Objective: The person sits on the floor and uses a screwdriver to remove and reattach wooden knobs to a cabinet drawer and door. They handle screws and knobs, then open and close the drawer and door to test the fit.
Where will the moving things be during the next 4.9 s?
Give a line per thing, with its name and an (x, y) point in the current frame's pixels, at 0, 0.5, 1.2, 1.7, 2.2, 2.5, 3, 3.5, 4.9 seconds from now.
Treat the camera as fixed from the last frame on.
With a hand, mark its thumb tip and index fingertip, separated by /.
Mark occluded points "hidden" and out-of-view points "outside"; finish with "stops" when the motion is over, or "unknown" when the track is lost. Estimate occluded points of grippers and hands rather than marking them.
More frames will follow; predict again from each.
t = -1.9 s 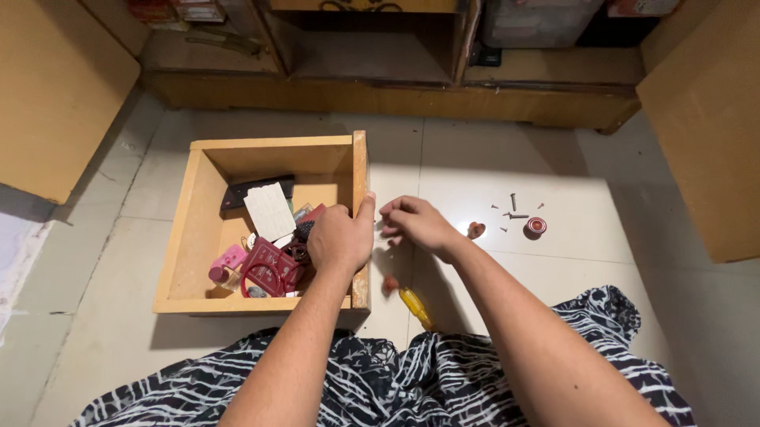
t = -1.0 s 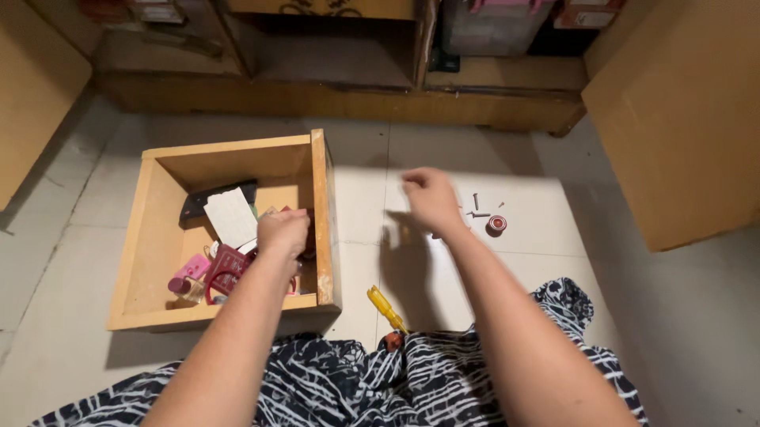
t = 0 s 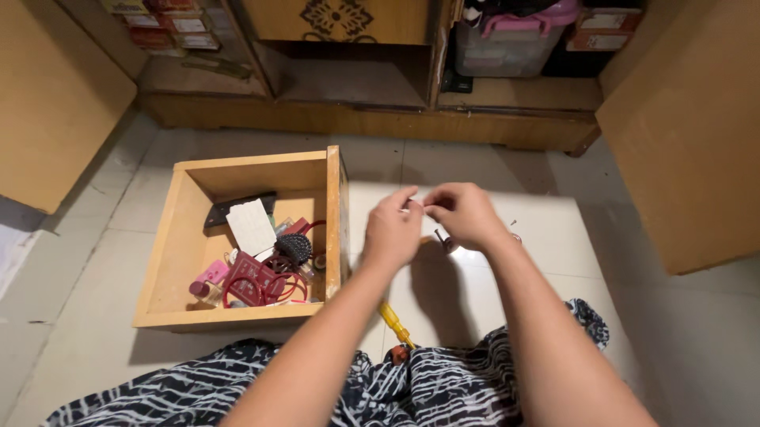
wooden drawer with small items: (247, 240) (247, 240) (247, 240) (247, 240) (262, 245) (266, 243) (261, 246) stops
reddish wooden knob: (399, 353) hidden hidden hidden (369, 245) (373, 244) (375, 235) (365, 231) (362, 233)
long metal screw: (406, 211) (287, 222) hidden hidden hidden hidden (358, 233) (356, 233) hidden
left hand: (416, 206)/(413, 195) (280, 218)/(281, 216) (314, 229)/(317, 229) (318, 238)/(319, 235) (332, 229)/(330, 253) (356, 227)/(346, 241) (349, 213)/(341, 236) stops
right hand: (430, 212)/(429, 211) (398, 345)/(415, 332) (394, 239)/(395, 234) (384, 237)/(386, 232) (368, 246)/(375, 241) (371, 249)/(370, 241) (377, 241)/(375, 223) (371, 242)/(363, 218) (372, 218)/(368, 235)

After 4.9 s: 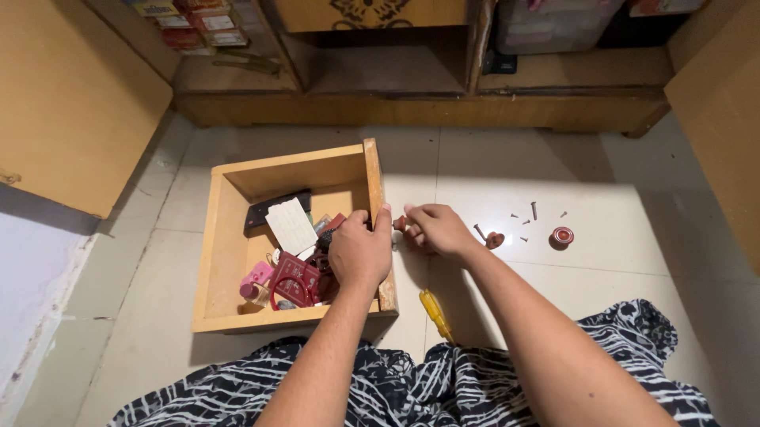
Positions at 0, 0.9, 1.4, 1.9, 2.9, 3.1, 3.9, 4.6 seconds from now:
right hand: (407, 206)/(403, 224) (404, 211)/(398, 226) (405, 214)/(401, 231) (402, 210)/(395, 234) (407, 213)/(403, 229) (404, 208)/(410, 243) (416, 193)/(417, 240) (411, 201)/(423, 245)

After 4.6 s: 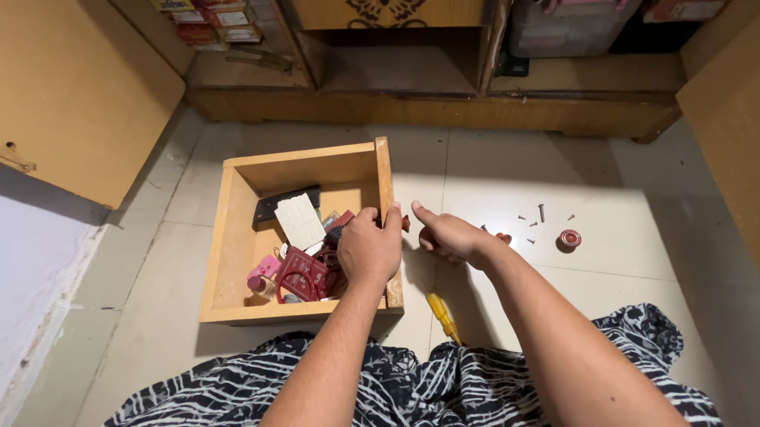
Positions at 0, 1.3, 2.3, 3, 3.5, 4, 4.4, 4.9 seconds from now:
wooden drawer with small items: (305, 231) (306, 231) (306, 231) (306, 231) (305, 227) (307, 230) (313, 227) (338, 218)
left hand: (395, 205)/(384, 227) (397, 206)/(387, 228) (399, 203)/(387, 227) (401, 207)/(389, 228) (402, 208)/(387, 226) (403, 209)/(388, 228) (408, 220)/(388, 237) (345, 309)/(334, 273)
right hand: (420, 200)/(431, 244) (410, 230)/(405, 222) (407, 207)/(409, 236) (406, 216)/(406, 232) (406, 212)/(404, 232) (406, 215)/(409, 228) (406, 216)/(405, 238) (466, 217)/(464, 228)

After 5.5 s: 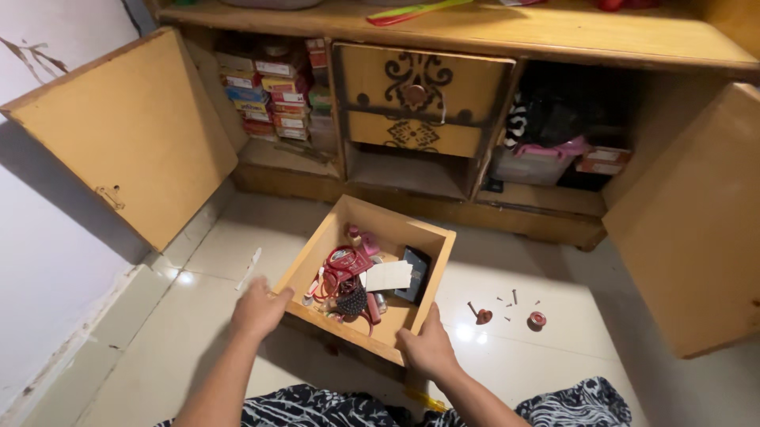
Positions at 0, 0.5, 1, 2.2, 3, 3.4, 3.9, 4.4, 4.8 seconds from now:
wooden drawer with small items: (362, 282) (377, 259) (384, 228) (390, 214) (392, 207) (392, 203) (404, 187) (408, 166) (405, 166)
reddish wooden knob: (332, 349) (356, 332) (361, 297) (379, 278) (389, 258) (383, 254) (395, 221) (404, 175) (403, 174)
left hand: (289, 286)/(263, 273) (295, 278)/(290, 284) (298, 244)/(293, 257) (309, 221)/(300, 237) (318, 201)/(308, 214) (319, 198)/(310, 211) (356, 168)/(317, 142) (360, 147)/(299, 96) (357, 147)/(306, 98)
right hand: (399, 328)/(419, 306) (429, 306)/(442, 273) (432, 270)/(439, 240) (446, 238)/(444, 221) (444, 256)/(458, 209) (437, 252)/(457, 207) (449, 218)/(503, 176) (461, 161)/(505, 144) (455, 166)/(515, 146)

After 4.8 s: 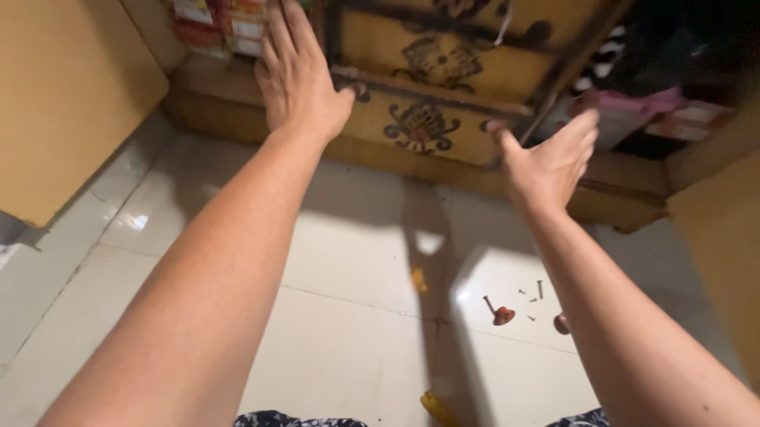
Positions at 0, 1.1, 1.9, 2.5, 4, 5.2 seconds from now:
wooden drawer with small items: (425, 122) (411, 130) stops
reddish wooden knob: (503, 316) (503, 316) (503, 316) (503, 316) (503, 316) (489, 309)
left hand: (356, 88)/outside (248, 301)/(216, 248) (269, 258)/(253, 231) (268, 259)/(254, 232) outside (90, 255)/(39, 221)
right hand: (497, 128)/(590, 105) (612, 310)/(615, 299) (558, 307)/(539, 287) (552, 293)/(553, 285) (528, 404)/(532, 351) (488, 309)/(512, 302)

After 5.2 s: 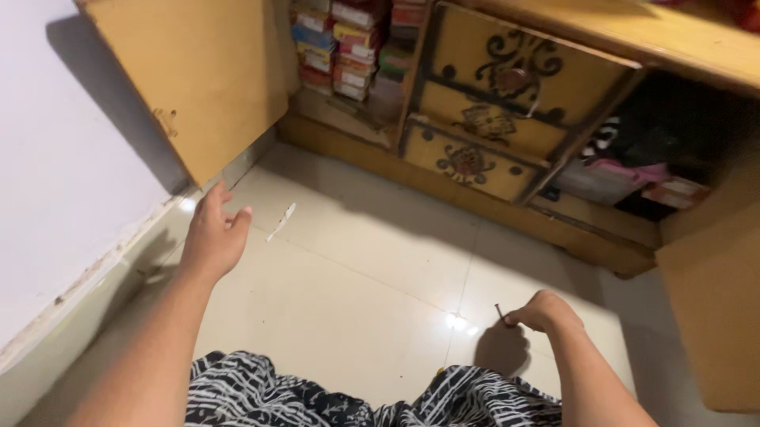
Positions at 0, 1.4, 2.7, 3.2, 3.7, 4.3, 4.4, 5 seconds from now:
reddish wooden knob: (511, 321) (441, 227) (420, 234) (405, 239) (373, 225) (276, 137) (266, 136) (265, 138)
yellow patterned cabinet door: (202, 77) (191, 64) (306, 90) (307, 78) (287, 58) stops
left hand: (247, 210)/(219, 181) (118, 74)/outside (317, 35)/(331, 37) (324, 51)/(335, 15) (334, 193)/(346, 195) (263, 132)/(272, 133) (253, 132)/(263, 133) (249, 136)/(254, 135)
right hand: (511, 320)/(532, 319) (434, 230)/(437, 230) (418, 238)/(417, 239) (400, 247)/(402, 247) (368, 235)/(376, 213) (359, 186)/(343, 191) (360, 178)/(347, 180) (340, 116)/(344, 113)

